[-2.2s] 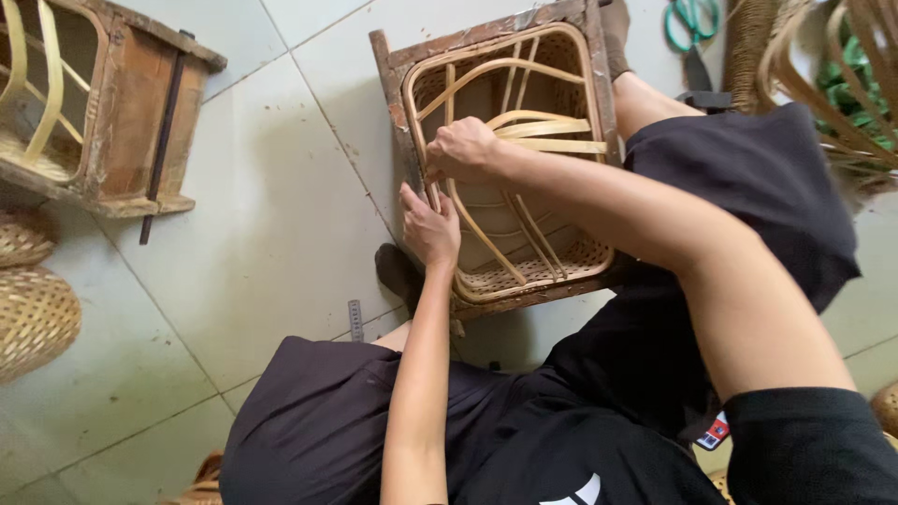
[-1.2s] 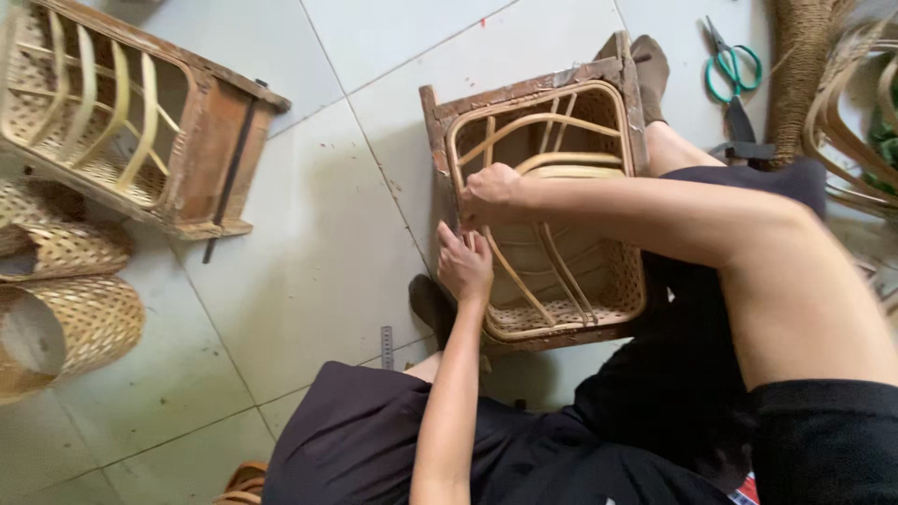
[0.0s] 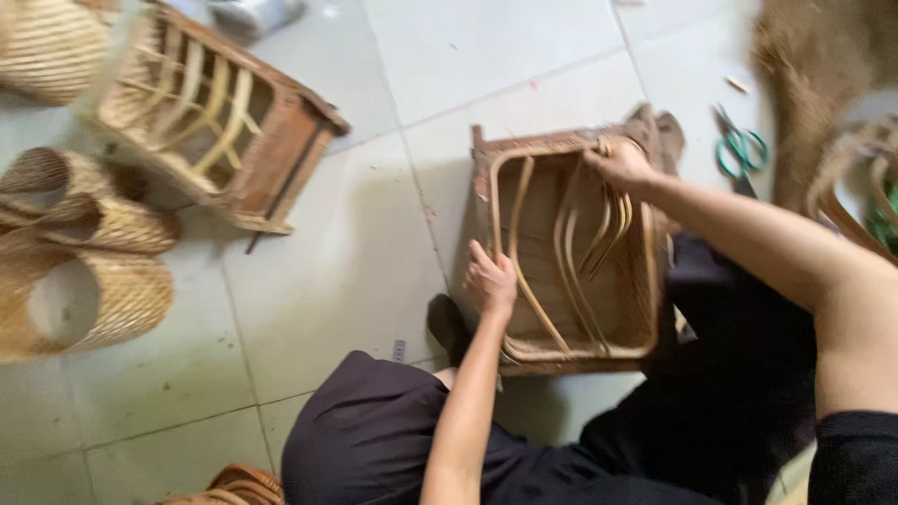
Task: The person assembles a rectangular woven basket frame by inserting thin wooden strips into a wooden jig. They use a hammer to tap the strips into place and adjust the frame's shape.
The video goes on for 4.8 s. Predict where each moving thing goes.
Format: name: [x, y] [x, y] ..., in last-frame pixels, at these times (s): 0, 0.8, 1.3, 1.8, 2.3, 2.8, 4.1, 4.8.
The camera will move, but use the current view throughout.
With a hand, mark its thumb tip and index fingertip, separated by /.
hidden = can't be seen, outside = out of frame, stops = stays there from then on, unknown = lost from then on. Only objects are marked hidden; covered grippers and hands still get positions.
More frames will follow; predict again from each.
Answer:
bundle of curved bamboo strips: [612, 217] [609, 216] [607, 216] [596, 224] [566, 222] [541, 245] [459, 141] outside
left hand: [499, 254]/[470, 243] [500, 256]/[473, 242] [504, 254]/[474, 242] [501, 244]/[468, 241] [496, 241]/[470, 242] [487, 241]/[461, 237] [502, 229]/[474, 218] [515, 227]/[488, 210]
right hand: [592, 156]/[590, 161] [577, 163]/[588, 170] [573, 167]/[584, 160] [577, 171]/[576, 175] [533, 179]/[533, 174] [501, 204]/[496, 203] [479, 185]/[478, 186] outside

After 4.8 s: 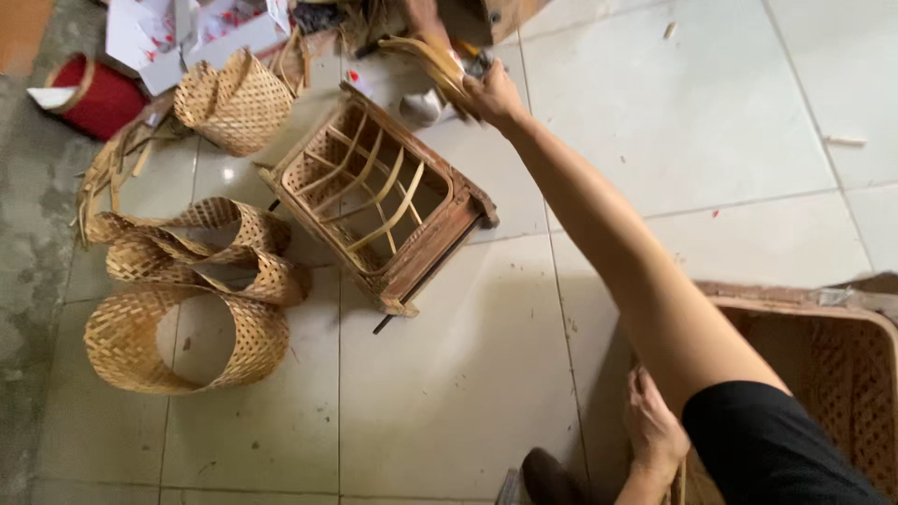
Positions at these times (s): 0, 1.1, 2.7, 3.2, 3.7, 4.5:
bunch of thin bamboo strips: [722, 452] [722, 452] [722, 452] [722, 452] [684, 424] [690, 398]
left hand: [682, 391]/[643, 358] [654, 389]/[644, 349] [619, 361]/[608, 359] [641, 367]/[625, 367] [637, 364]/[613, 353] [635, 361]/[603, 347]
right hand: [463, 78]/[487, 67] [689, 365]/[713, 336] outside [652, 443]/[666, 449] [652, 458]/[653, 460] [679, 420]/[672, 404]

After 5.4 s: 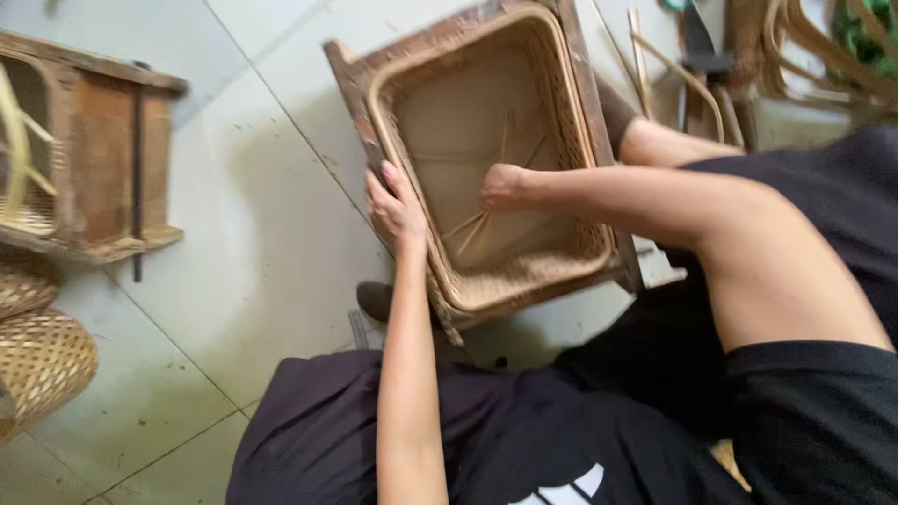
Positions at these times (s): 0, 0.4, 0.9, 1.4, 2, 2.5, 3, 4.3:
bunch of thin bamboo strips: [494, 196] [479, 146] [495, 171] [534, 83] [676, 117] stops
left hand: [385, 167]/[363, 166] [381, 168]/[367, 166] [381, 169]/[363, 168] [496, 203]/[473, 164] [624, 268]/[569, 269] [624, 268]/[572, 283] [628, 268]/[574, 278] [485, 234]/[447, 220]
right hand: [498, 194]/[492, 186] [470, 162]/[465, 150] [487, 176]/[478, 167] [590, 83]/[581, 68] [541, 205]/[512, 199] [555, 213]/[564, 204] [558, 216]/[552, 203] [581, 256]/[582, 246]

